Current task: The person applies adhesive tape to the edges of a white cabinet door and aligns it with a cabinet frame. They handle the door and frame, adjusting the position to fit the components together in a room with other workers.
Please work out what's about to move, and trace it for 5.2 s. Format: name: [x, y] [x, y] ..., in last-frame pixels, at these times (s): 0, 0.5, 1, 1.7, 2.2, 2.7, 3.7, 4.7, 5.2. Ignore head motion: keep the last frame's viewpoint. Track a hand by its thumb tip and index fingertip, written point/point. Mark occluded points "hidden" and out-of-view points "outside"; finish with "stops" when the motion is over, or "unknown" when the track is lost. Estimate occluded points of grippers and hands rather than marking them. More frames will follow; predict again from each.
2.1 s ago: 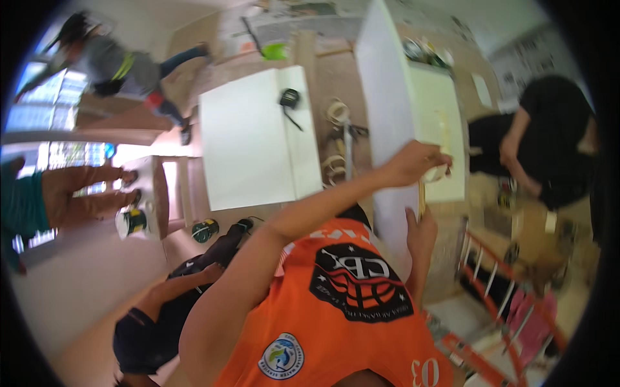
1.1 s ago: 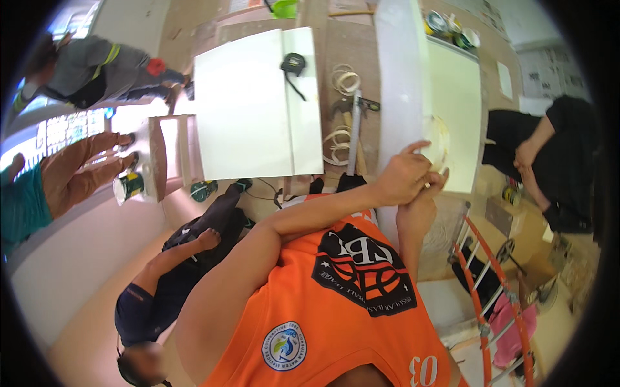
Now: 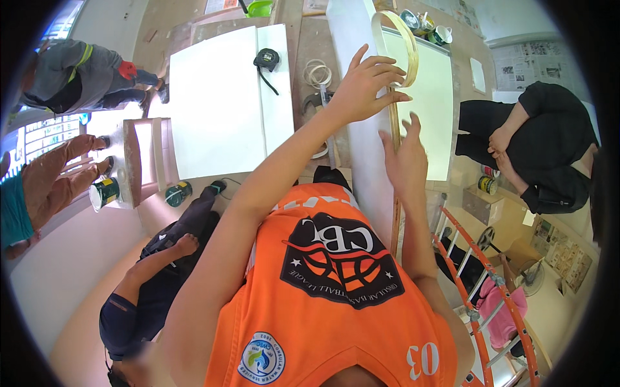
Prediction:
white cabinet door with hinges: [366, 121] [353, 56] [357, 59] [359, 69] [362, 54] [354, 54] [357, 69] [353, 61] [350, 71]
white edge banding strip: [407, 46] [390, 29] outside outside outside hidden hidden hidden [166, 58]
left hand: [404, 97]/[398, 83] [390, 64]/[392, 76] unknown
right hand: [384, 133]/[412, 116] [372, 117]/[392, 85] [365, 124]/[380, 84] [364, 124]/[375, 83] [369, 124]/[376, 83] [368, 128]/[368, 85] [373, 122]/[383, 81] [364, 127]/[372, 86] [373, 118]/[385, 80]

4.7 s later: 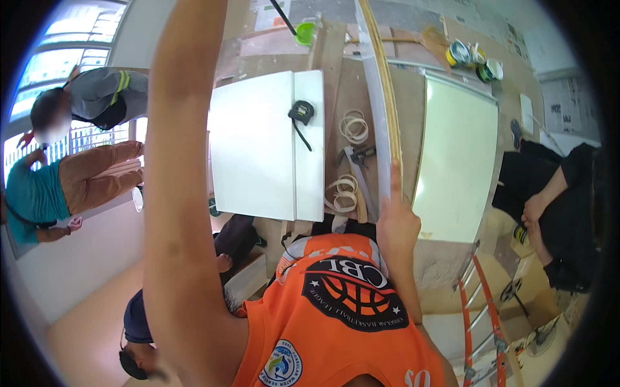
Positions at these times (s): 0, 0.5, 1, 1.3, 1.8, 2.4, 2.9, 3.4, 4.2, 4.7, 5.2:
white cabinet door with hinges: [384, 131] [379, 142] [383, 175] [393, 188] [420, 182] [418, 179] [417, 184] [403, 199] [368, 200] [365, 185] [397, 200]
white edge banding strip: hidden [205, 127] [257, 185] [266, 177] stops
white edge banding strip: hidden hidden hidden hidden hidden hidden hidden hidden [301, 182] [334, 160] [396, 188]
right hand: [385, 203]/[398, 164] [397, 194]/[412, 159] [403, 185]/[430, 149] [410, 243]/[445, 208] [410, 276]/[425, 268] [420, 277]/[433, 264] [439, 276]/[449, 257] [463, 268]/[466, 252] [412, 241]/[403, 231] [388, 221]/[379, 213] [405, 253]/[404, 239]

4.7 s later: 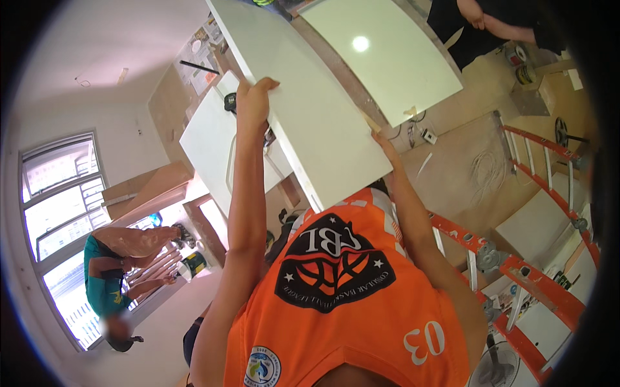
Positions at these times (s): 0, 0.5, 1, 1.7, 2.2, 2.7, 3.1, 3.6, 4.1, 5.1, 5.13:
white cabinet door with hinges: [305, 106] [340, 96] [339, 87] [337, 71] [345, 85] [349, 88] [344, 94] [308, 70] [321, 68] [342, 91] [343, 92]
white edge banding strip: [263, 106] [328, 88] [336, 80] [336, 65] [349, 81] [349, 88] [346, 90] [314, 63] [338, 50] [358, 75] [357, 76]
left hand: [275, 82]/[273, 74] [333, 81]/[318, 68] [350, 79]/[304, 57] [377, 119]/[377, 101] [361, 109]/[360, 85] [361, 107]/[356, 79] [355, 101]/[352, 77] [350, 92]/[351, 72] [393, 124]/[383, 91] [390, 132]/[374, 100] [389, 131]/[373, 100]
right hand: [372, 131]/[362, 134] [404, 142]/[398, 135] [407, 193]/[413, 170] [411, 183]/[417, 168] [403, 166]/[410, 171] [400, 160]/[400, 161] [396, 166]/[395, 165] [395, 142]/[395, 148] [425, 171]/[428, 172] [426, 183]/[426, 186] [426, 183]/[426, 186]

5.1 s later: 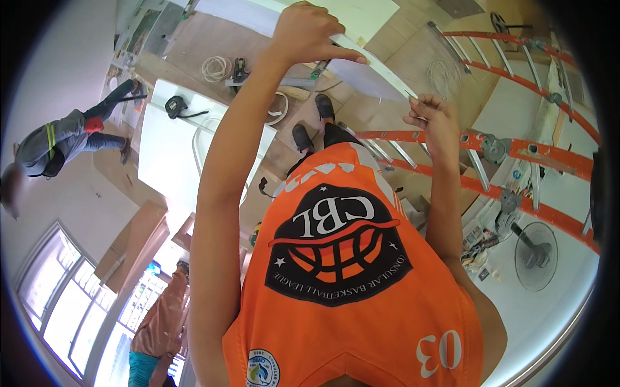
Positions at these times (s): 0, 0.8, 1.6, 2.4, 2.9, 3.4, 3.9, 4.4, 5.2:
white cabinet door with hinges: [291, 41] [289, 34] [259, 23] [229, 10] [251, 10] [288, 13] [287, 21] [283, 20] [286, 30]
white edge banding strip: [300, 19] [302, 13] outside outside outside outside outside outside [295, 11]
left hand: [357, 60]/[326, 37] [357, 60]/[322, 37] [367, 44]/[346, 19] [347, 16]/[334, 12] [370, 40]/[352, 22] [376, 60]/[344, 33] [376, 62]/[343, 39] [372, 59]/[337, 35] [362, 62]/[330, 39]
right hand: [412, 98]/[412, 101] [417, 96]/[414, 98] [351, 71]/[354, 62] [275, 67]/[281, 56] [315, 60]/[321, 50] [424, 93]/[426, 94] [427, 91]/[429, 95] [423, 89]/[423, 100] [413, 89]/[420, 102]

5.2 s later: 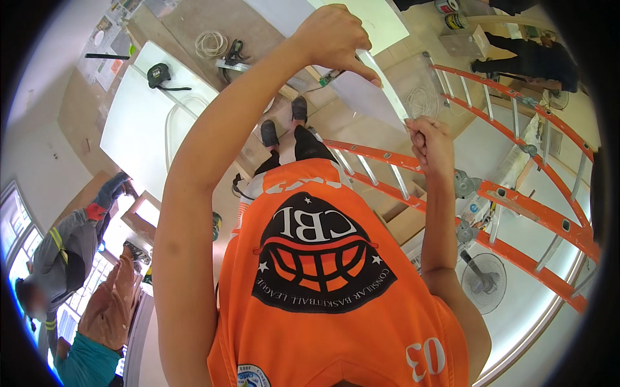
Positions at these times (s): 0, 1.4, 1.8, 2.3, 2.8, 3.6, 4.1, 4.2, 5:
white cabinet door with hinges: [310, 24] [303, 13] [299, 17] [302, 16] [310, 14] [302, 18] [307, 27] [302, 23] [292, 21]
white edge banding strip: [327, 10] [310, 12] [325, 13] outside [327, 42] outside outside outside outside
left hand: [375, 80]/[349, 47] [399, 122]/[401, 113] [403, 114]/[398, 111] [402, 10]/[391, 3] [355, 71]/[365, 59] outside [309, 17]/[308, 4] [309, 14]/[310, 6] unknown
right hand: [411, 118]/[415, 131] [373, 114]/[384, 90] [369, 123]/[374, 105] [366, 118]/[374, 95] [366, 93]/[372, 55] [349, 79]/[350, 61] [324, 54]/[327, 18] [311, 40]/[314, 6] [316, 44]/[314, 15]

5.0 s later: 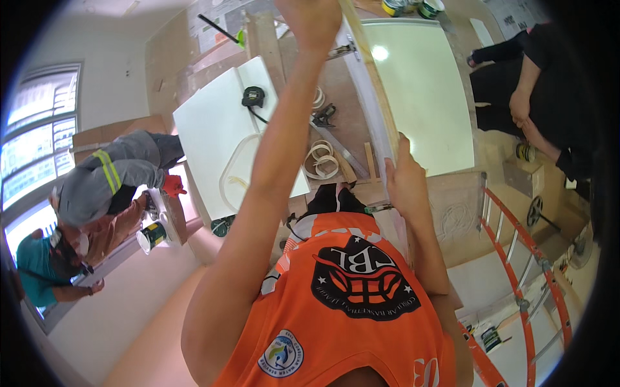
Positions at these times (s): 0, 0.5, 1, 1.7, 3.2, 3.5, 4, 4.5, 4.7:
white cabinet door with hinges: [383, 131] [385, 146] [373, 119] [395, 146] [383, 151] [373, 147] [378, 147] [376, 147] [381, 141]
white edge banding strip: [349, 15] [353, 40] [333, 10] [382, 54] [357, 45] [328, 26] [341, 32] [300, 6] outside
left hand: outside [366, 75]/[367, 57] [358, 32]/[357, 35] [398, 58]/[391, 50] [374, 66]/[374, 76] [341, 6]/[340, 9] [336, 43]/[339, 24] [311, 22]/[318, 15] [331, 13]/[332, 10]
right hand: [389, 162]/[401, 135] [382, 152]/[394, 128] [377, 135]/[384, 94] [402, 156]/[415, 123] [388, 161]/[398, 141] [381, 165]/[391, 146] [366, 155]/[376, 136] [361, 147]/[361, 109] [372, 147]/[374, 109]

